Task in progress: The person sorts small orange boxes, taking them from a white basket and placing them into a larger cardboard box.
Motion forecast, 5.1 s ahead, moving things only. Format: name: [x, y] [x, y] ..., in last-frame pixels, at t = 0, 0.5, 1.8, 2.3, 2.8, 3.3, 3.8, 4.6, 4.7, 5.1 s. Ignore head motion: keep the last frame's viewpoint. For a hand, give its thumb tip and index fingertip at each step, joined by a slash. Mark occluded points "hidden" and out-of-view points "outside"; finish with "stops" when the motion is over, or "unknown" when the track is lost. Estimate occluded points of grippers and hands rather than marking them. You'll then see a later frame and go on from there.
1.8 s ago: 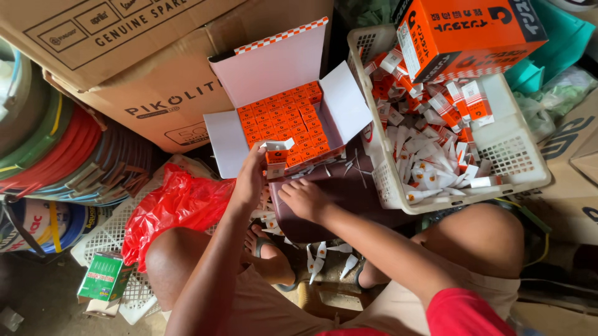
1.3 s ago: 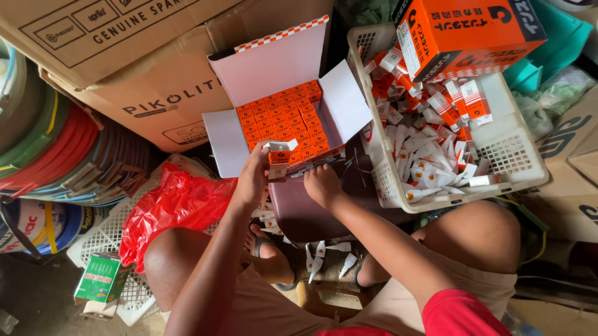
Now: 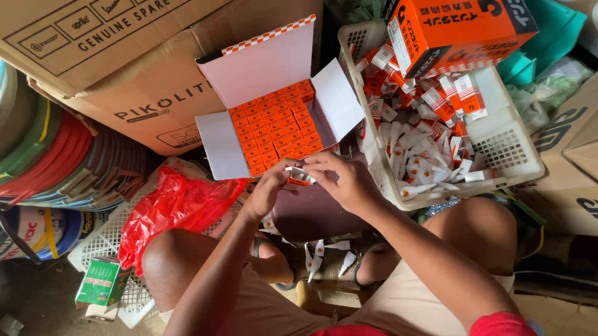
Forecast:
small orange glue box: [299, 177] [296, 175] [302, 174] [300, 180] [302, 184] [305, 185] [305, 185] [302, 185] [302, 184] [308, 168]
left hand: [287, 174]/[303, 168] [285, 168]/[302, 164] [296, 165]/[312, 160] [302, 163]/[305, 166] [298, 173]/[310, 175] [296, 169]/[314, 170] [300, 171]/[318, 178] [295, 162]/[315, 170] [296, 162]/[313, 171] [303, 162]/[308, 159]
right hand: [311, 170]/[307, 160] [321, 159]/[316, 149] [314, 168]/[312, 159] [308, 173]/[304, 160] [310, 170]/[303, 166] [311, 173]/[300, 166] [318, 166]/[301, 158] [313, 171]/[299, 168] [312, 171]/[300, 167] [312, 176]/[308, 159]

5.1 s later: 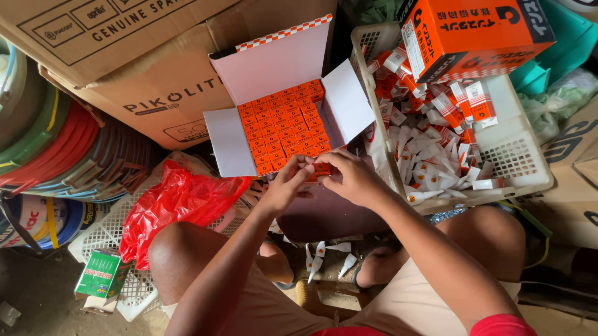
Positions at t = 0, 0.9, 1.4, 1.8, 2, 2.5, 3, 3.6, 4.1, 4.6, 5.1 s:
small orange glue box: [318, 170] [318, 102] stops
small orange glue box: hidden hidden hidden hidden hidden hidden hidden hidden [414, 103] [352, 185] [318, 178]
white glue bottle: hidden hidden hidden hidden hidden hidden [418, 150] [407, 108] [426, 133] [386, 217] [360, 218]
left hand: [314, 164]/[317, 160] [292, 163]/[284, 155] [292, 163]/[283, 155] [298, 165]/[290, 155] [301, 161]/[293, 153] [303, 172]/[295, 161] [296, 177]/[292, 167] [302, 175]/[301, 165] [341, 172]/[341, 153] [359, 198]/[362, 167] [329, 186]/[310, 159]
right hand: [322, 178]/[318, 161] [325, 94]/[325, 97] [329, 109]/[330, 99] [399, 137]/[397, 130] [402, 195]/[402, 178] [400, 193]/[400, 183] [413, 159]/[419, 161] [405, 114]/[404, 98] [423, 136]/[420, 131] [384, 201]/[369, 192] [344, 213]/[333, 192]

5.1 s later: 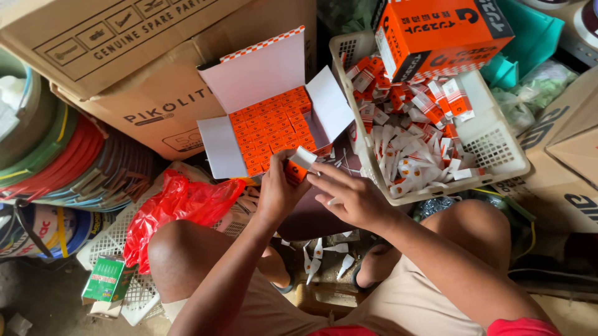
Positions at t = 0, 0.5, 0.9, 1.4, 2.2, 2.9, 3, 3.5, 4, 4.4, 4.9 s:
small orange glue box: [297, 167] [305, 176] [309, 179] [303, 177] [280, 167] [288, 169] [289, 171] [297, 180] [299, 177] stops
white glue bottle: [335, 200] [341, 168] [327, 167] [314, 172] hidden hidden hidden hidden hidden hidden hidden
thin white nozzle tip: hidden hidden hidden hidden hidden [315, 169] [313, 158] hidden hidden hidden hidden
left hand: [310, 176]/[290, 151] [317, 189]/[308, 159] [319, 192]/[309, 163] [311, 190]/[307, 159] [290, 177]/[282, 148] [293, 182]/[288, 151] [294, 182]/[290, 152] [310, 190]/[303, 161] [308, 189]/[297, 154] [312, 190]/[299, 165] [311, 189]/[300, 163]
right hand: [320, 196]/[309, 178] [339, 154]/[329, 152] [332, 161]/[333, 156] [316, 171]/[317, 164] [314, 181]/[315, 182] [317, 167]/[312, 163] [318, 159]/[315, 154] [305, 169]/[303, 166] [313, 169]/[306, 159] stops

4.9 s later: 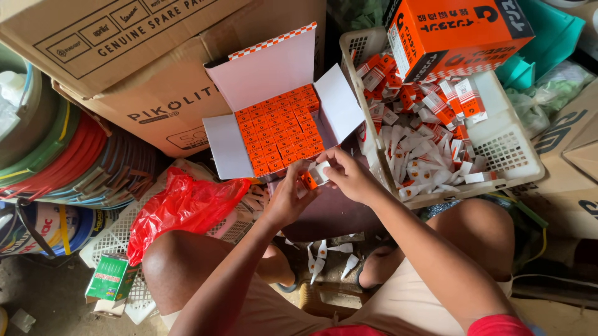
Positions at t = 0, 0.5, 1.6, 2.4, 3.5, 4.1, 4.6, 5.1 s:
small orange glue box: [311, 178] [312, 177] [306, 173] [302, 173] [306, 163] [310, 164] [308, 161] [309, 138]
left hand: [321, 191]/[310, 165] [325, 190]/[318, 166] [315, 185]/[304, 163] [312, 182]/[301, 159] [316, 172]/[297, 150] [321, 173]/[302, 148] [318, 171]/[297, 146] [316, 154]/[299, 127]
right hand: [324, 169]/[319, 160] [327, 176]/[320, 160] [318, 175]/[301, 157] [310, 178]/[299, 163] outside outside [359, 248]/[373, 237] [314, 142]/[315, 129]

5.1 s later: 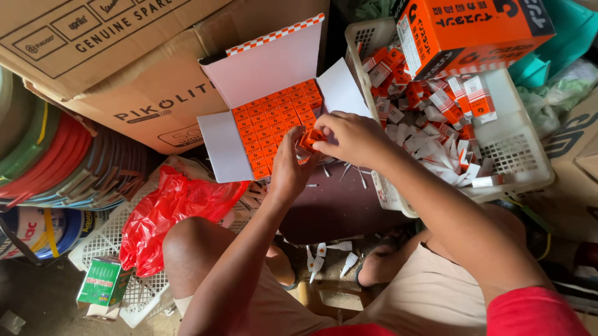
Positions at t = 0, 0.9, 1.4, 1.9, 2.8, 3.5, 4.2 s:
small orange glue box: [313, 140] [319, 107] stops
left hand: [320, 156]/[302, 128] [318, 181]/[314, 148] [313, 183]/[314, 148] [325, 177]/[320, 147] [403, 128]/[406, 107] [399, 150]/[400, 143] [402, 151]/[403, 148]
right hand: [319, 145]/[320, 131] [325, 104]/[325, 101] [325, 112]/[321, 102] [390, 130]/[387, 115] [417, 170]/[434, 140] [404, 173]/[417, 144] [423, 156]/[423, 147]

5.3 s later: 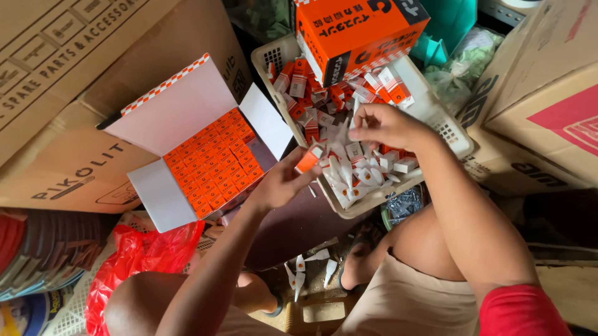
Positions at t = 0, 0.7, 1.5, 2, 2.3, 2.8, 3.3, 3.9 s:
small orange glue box: [309, 160] [251, 197] [245, 202] [232, 199] [233, 197] [231, 195] [235, 200] [255, 208]
white glue bottle: [356, 117] [287, 175] [266, 176] [262, 184] [257, 185] [250, 193] [266, 175] [257, 179]
left hand: [323, 167]/[320, 161] [233, 193]/[263, 185] [234, 193]/[259, 188] [214, 196]/[233, 190] [223, 200]/[229, 188] [222, 201]/[225, 185] [216, 198]/[233, 181] [244, 197]/[258, 188]
right hand: [351, 133]/[357, 132] [290, 188]/[284, 188] [254, 187]/[253, 181] [242, 198]/[243, 192] [242, 193]/[232, 183] [243, 199]/[222, 179] [261, 161]/[243, 172] [256, 179]/[260, 164]

